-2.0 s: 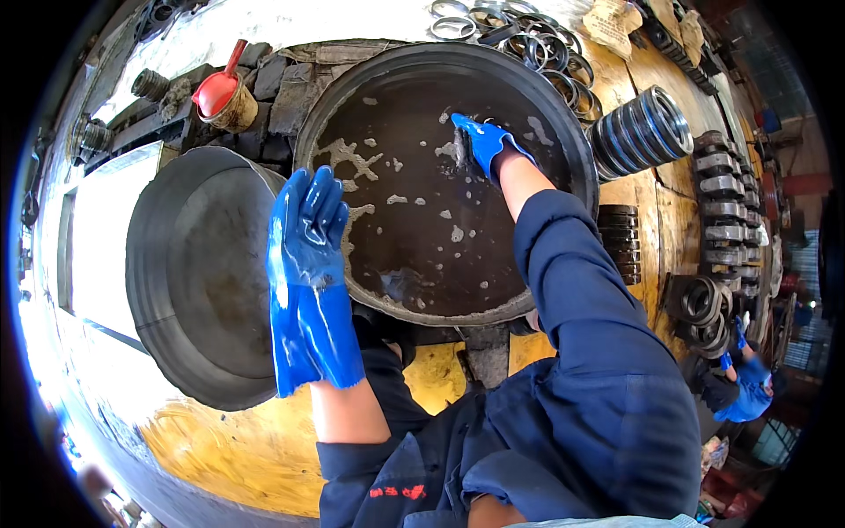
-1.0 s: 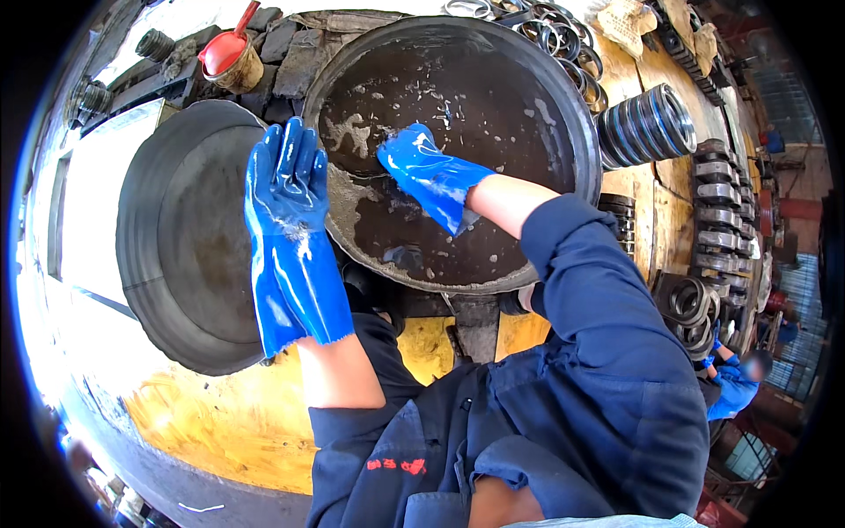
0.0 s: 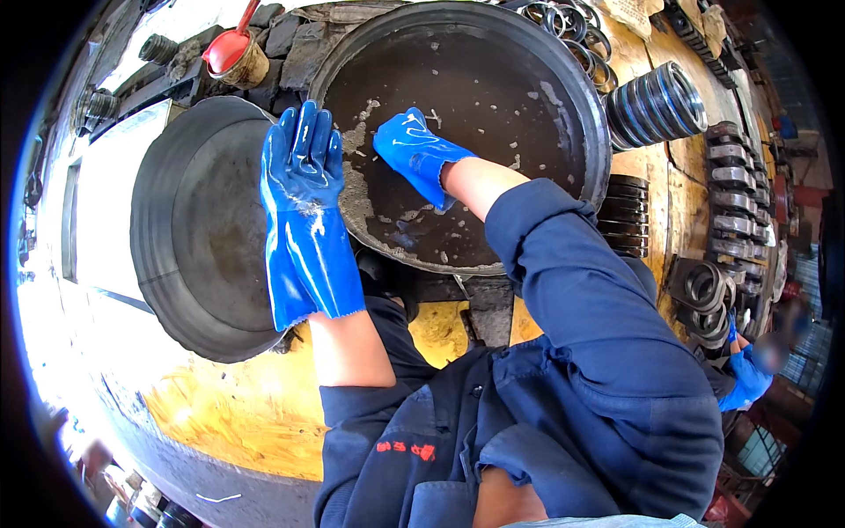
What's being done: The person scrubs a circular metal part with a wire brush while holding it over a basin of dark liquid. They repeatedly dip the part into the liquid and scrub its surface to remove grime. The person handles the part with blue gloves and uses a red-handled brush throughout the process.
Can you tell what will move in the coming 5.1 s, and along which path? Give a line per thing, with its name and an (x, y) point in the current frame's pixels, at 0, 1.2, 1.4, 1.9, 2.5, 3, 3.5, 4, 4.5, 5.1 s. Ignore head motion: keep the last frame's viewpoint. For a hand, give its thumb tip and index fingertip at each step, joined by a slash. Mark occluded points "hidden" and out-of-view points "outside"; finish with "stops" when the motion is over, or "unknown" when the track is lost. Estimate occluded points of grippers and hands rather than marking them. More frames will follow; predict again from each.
dark curved metal half-ring part: hidden (386, 140) (417, 158) (453, 162) (428, 155) (441, 165) (410, 162) (392, 152) stops
red-handled brush: hidden (567, 178) (567, 178) hidden hidden (520, 178) (474, 177) (467, 185) (506, 155) (479, 134)
left hand: (268, 133)/(290, 108) (365, 117)/(380, 123) (411, 129)/(417, 133) (444, 173)/(439, 161) (423, 178)/(417, 162) (438, 172)/(435, 159) (427, 195)/(421, 164) (394, 190)/(401, 167) (403, 197)/(390, 164) (408, 190)/(399, 163)
right hand: (393, 155)/(392, 150) (415, 191)/(419, 176) (422, 217)/(432, 192) (534, 152)/(538, 167) (507, 166)/(516, 172) (500, 175)/(500, 174) (471, 194)/(473, 189) (434, 176)/(425, 179) (492, 141)/(487, 152) (446, 125)/(439, 141)

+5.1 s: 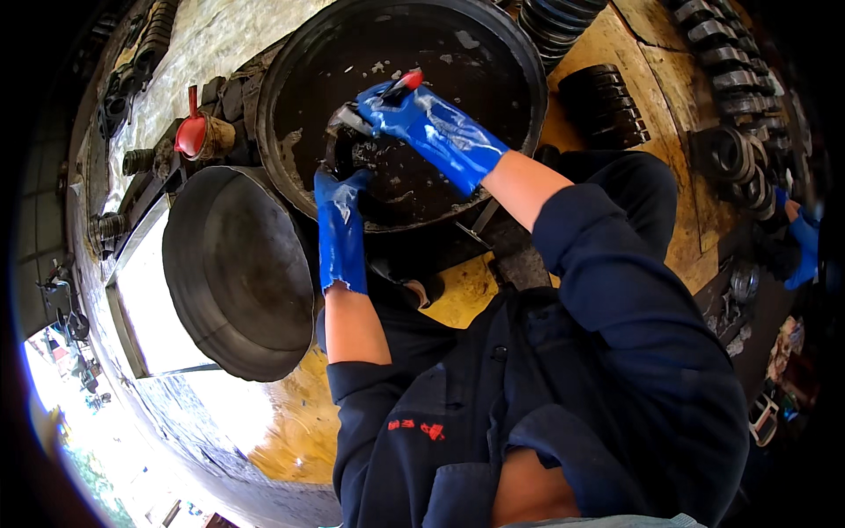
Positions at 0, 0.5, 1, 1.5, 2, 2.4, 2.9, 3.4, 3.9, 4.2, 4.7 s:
dark curved metal half-ring part: (338, 152) (339, 145) (331, 166) stops
red-handled brush: (375, 103) (433, 117) (368, 155) (427, 162) (359, 129) (410, 197) (387, 166) (425, 133) (418, 113) (438, 131) hidden
left hand: (362, 178)/(348, 160) (352, 157)/(347, 155) (308, 162)/(335, 155) (303, 175)/(331, 164) (303, 160)/(330, 150) (302, 177)/(326, 167) (306, 156)/(328, 145) (310, 166)/(324, 151) (324, 170)/(325, 152) (333, 193)/(324, 170) (334, 180)/(321, 144)
right hand: (356, 111)/(361, 126) (427, 108)/(436, 119) (354, 160)/(363, 174) (426, 165)/(438, 164) (353, 122)/(349, 138) (402, 199)/(404, 193) (378, 168)/(381, 180) (414, 139)/(422, 138) (408, 108)/(417, 117) (429, 132)/(440, 133) (415, 133)/(434, 135)

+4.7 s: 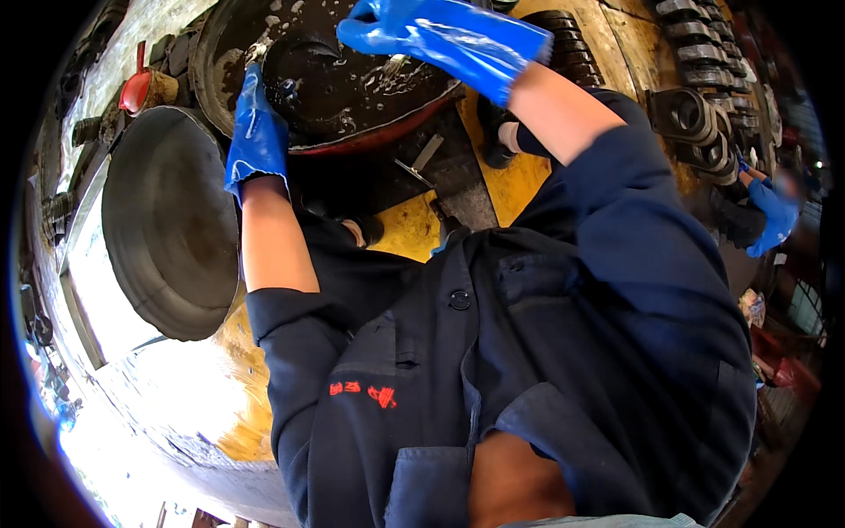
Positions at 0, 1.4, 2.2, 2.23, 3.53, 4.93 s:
T-shaped metal scraper with bolt handle: (421, 161) hidden (483, 80) (470, 69) (318, 134) (305, 133)
left hand: (268, 99)/(258, 61) (230, 89)/(264, 95) (272, 87)/(268, 64) (263, 84)/(268, 65) (273, 86)/(269, 66) (257, 75)/(284, 68)
right hand: (354, 36)/(376, 42) (416, 195)/(416, 185) (503, 99)/(511, 96) (492, 96)/(501, 93) (347, 144)/(332, 123) (328, 157)/(320, 121)

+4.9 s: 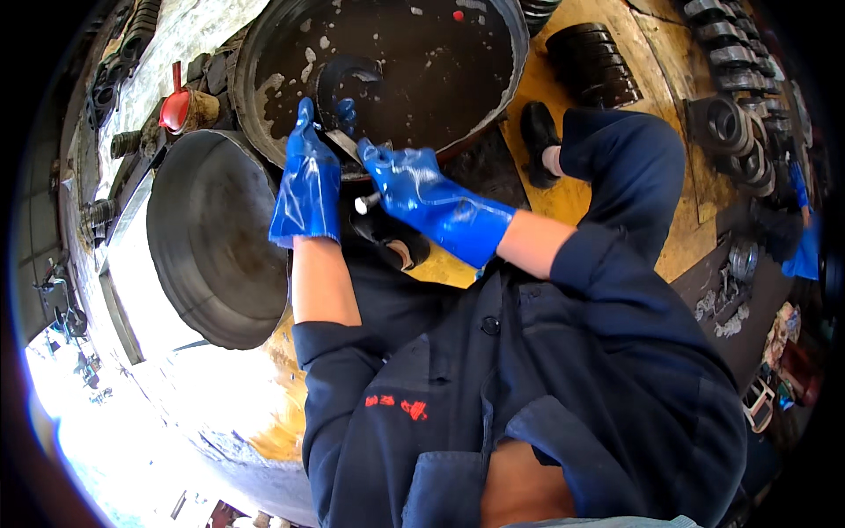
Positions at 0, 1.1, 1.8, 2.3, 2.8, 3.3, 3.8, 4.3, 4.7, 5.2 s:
dark curved metal half-ring part: (326, 106) (348, 93) (332, 107) (345, 102) (332, 110) (340, 96) (333, 101) (352, 93) (351, 86) (349, 74)
red-handled brush: (458, 17) (458, 17) (458, 17) (458, 17) (458, 17) (458, 17) (458, 17) (424, 14) (404, 13) (385, 13)
T-shaped metal scraper with bolt handle: (355, 158) (377, 119) (378, 114) (398, 138) (399, 122) (495, 180) (475, 173) stops
left hand: (304, 98)/(330, 91) (323, 93)/(343, 89) (305, 98)/(324, 94) (321, 86)/(336, 84) (307, 98)/(322, 90) (317, 83)/(330, 78) (325, 93)/(334, 94) (347, 97)/(355, 107) (354, 84)/(346, 92) (334, 85)/(348, 87)
right hand: (378, 182)/(369, 147) (376, 128)/(386, 132) (373, 125)/(380, 134) (386, 158)/(389, 173) (394, 147)/(404, 152) (512, 196)/(509, 190) (482, 168)/(487, 163) (447, 22)/(455, 10) (459, 27)/(454, 28) outside

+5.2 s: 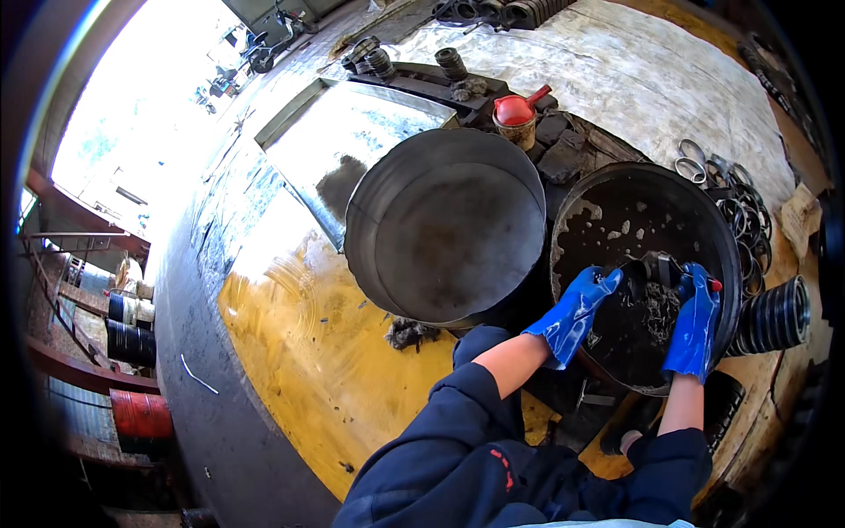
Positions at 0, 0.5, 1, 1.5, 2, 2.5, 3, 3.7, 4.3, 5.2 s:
dark curved metal half-ring part: (631, 277) (622, 276) (600, 270) (593, 266) (608, 278) (597, 274) (601, 276) (598, 271) (596, 270) (598, 283)
red-handled brush: (684, 276) (663, 276) (628, 326) (624, 355) (630, 305) (634, 305) (639, 293) (626, 309) (651, 320) (669, 309)
left hand: (622, 274)/(619, 278) (612, 266)/(629, 280) (593, 251)/(608, 269) (583, 242)/(600, 258) (602, 256)/(612, 265) (589, 255)/(596, 261) (594, 254)/(592, 266) (591, 253)/(600, 265) (589, 252)/(605, 262) (587, 251)/(592, 271)
right hand: (696, 271)/(696, 265) (669, 271)/(663, 266) (611, 316)/(609, 308) (602, 351)/(600, 343) (621, 298)/(623, 283) (609, 309)/(610, 313) (646, 290)/(645, 291) (617, 302)/(616, 286) (628, 318)/(627, 323) (660, 302)/(656, 301)

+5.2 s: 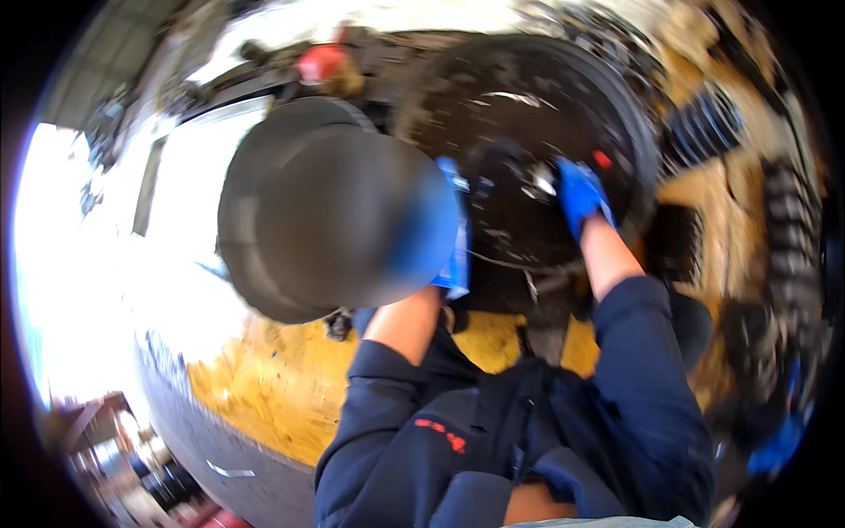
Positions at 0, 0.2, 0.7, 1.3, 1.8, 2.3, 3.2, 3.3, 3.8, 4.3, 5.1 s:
dark curved metal half-ring part: (478, 178) (497, 182) (492, 179) (496, 178) (496, 173) (498, 181) (481, 168) (480, 169) (497, 163) (488, 168) (528, 176)
red-handled brush: (568, 172) (575, 175) (540, 152) (573, 179) (530, 182) (543, 193) (526, 200) (518, 204) (550, 190) (525, 183) (561, 188)
left hand: (448, 154)/(467, 169) (469, 152)/(488, 160) (465, 156)/(489, 164) (469, 159)/(483, 169) (469, 152)/(495, 159) (471, 160)/(482, 167) (461, 152)/(478, 152) (468, 156)/(476, 158) (486, 179)/(455, 165) (515, 155)/(502, 157) (532, 192)/(517, 181)
right hand: (557, 167)/(553, 167) (573, 167)/(568, 178) (536, 140)/(528, 140) (570, 169)/(562, 169) (528, 179)/(526, 166) (523, 191)/(525, 190) (507, 213)/(515, 212) (508, 217)/(518, 214) (532, 207)/(516, 213) (521, 227)/(511, 221) (552, 208)/(532, 210)

